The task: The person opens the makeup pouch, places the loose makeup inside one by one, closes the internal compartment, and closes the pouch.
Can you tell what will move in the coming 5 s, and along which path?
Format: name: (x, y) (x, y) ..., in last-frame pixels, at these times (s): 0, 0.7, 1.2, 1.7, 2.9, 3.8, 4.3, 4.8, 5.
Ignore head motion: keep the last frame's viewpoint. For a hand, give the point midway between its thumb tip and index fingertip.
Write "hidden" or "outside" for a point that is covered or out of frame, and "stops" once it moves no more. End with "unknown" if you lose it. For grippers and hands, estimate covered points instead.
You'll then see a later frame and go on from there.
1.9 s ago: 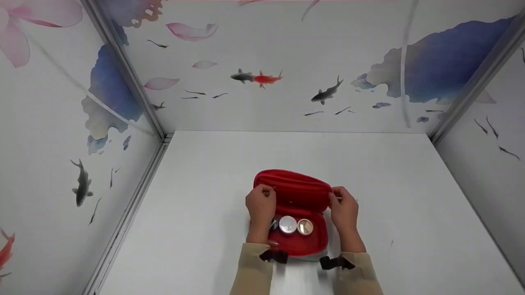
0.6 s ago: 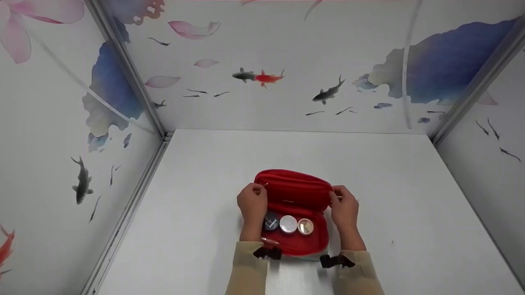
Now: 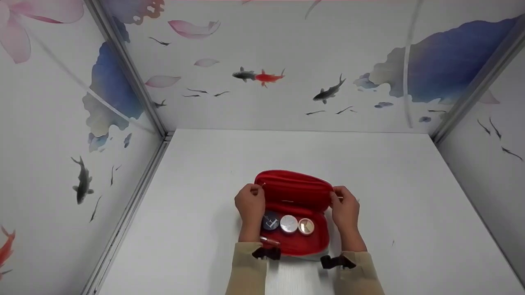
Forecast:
left hand: (265, 188) (261, 186) (262, 180) (260, 200) (297, 200) (303, 192) (299, 198) stops
right hand: (334, 192) (335, 192) (336, 186) (333, 207) (336, 221) (331, 198) (325, 198) stops

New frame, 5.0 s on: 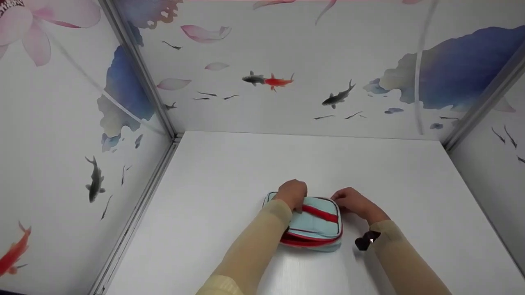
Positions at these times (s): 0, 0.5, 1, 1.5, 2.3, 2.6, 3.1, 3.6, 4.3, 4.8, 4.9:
left hand: (305, 205) (305, 204) (305, 204) (304, 205) (304, 206) (304, 205) (303, 205) (303, 204) (304, 201) (309, 191) (309, 191)
right hand: (334, 202) (337, 201) (341, 204) (345, 209) (347, 215) (348, 215) (348, 218) (349, 221) (351, 216) (354, 212) (355, 213)

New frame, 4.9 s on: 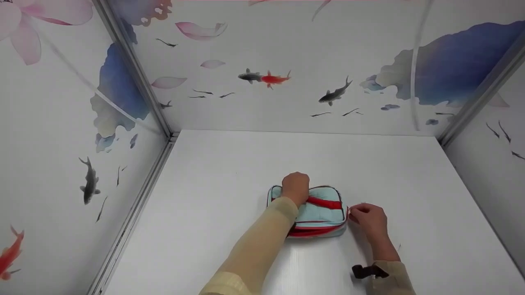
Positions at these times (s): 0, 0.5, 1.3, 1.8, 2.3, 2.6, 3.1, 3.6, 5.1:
right hand: (353, 210) (353, 213) (353, 217) (354, 220) (353, 222) (352, 222) (350, 225) (349, 226) (339, 232)

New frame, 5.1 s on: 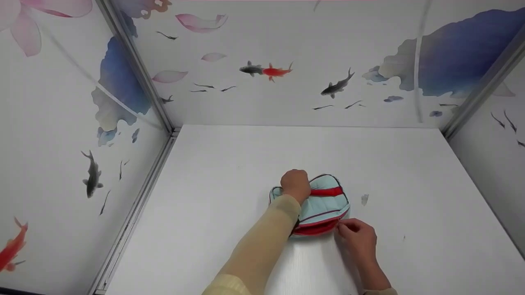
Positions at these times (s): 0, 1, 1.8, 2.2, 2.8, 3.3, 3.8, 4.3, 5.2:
left hand: (307, 186) (307, 186) (307, 187) (308, 187) (307, 186) (307, 186) (308, 186) (309, 182) (294, 194)
right hand: (342, 224) (334, 225) (324, 228) (318, 229) (311, 232) (310, 232) (302, 235) (296, 235) (316, 189)

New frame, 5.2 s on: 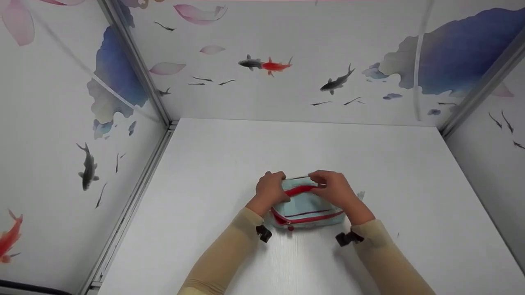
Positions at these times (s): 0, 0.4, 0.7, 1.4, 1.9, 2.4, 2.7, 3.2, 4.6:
left hand: (291, 189) (291, 187) (292, 186) (281, 194) (283, 217) (289, 222) (285, 223) (286, 220) (280, 220)

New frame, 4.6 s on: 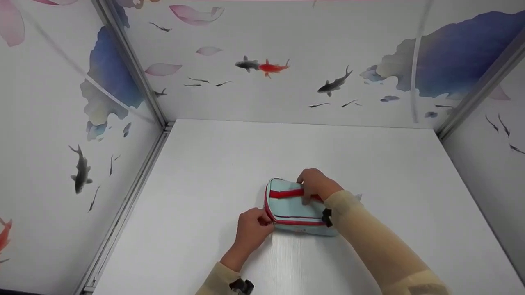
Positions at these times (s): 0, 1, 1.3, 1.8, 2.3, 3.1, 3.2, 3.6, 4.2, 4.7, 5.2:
left hand: (276, 224) (265, 214) (264, 213) (262, 208) (262, 202) (263, 195) (263, 194) (265, 193) (265, 189) (266, 188) (270, 186)

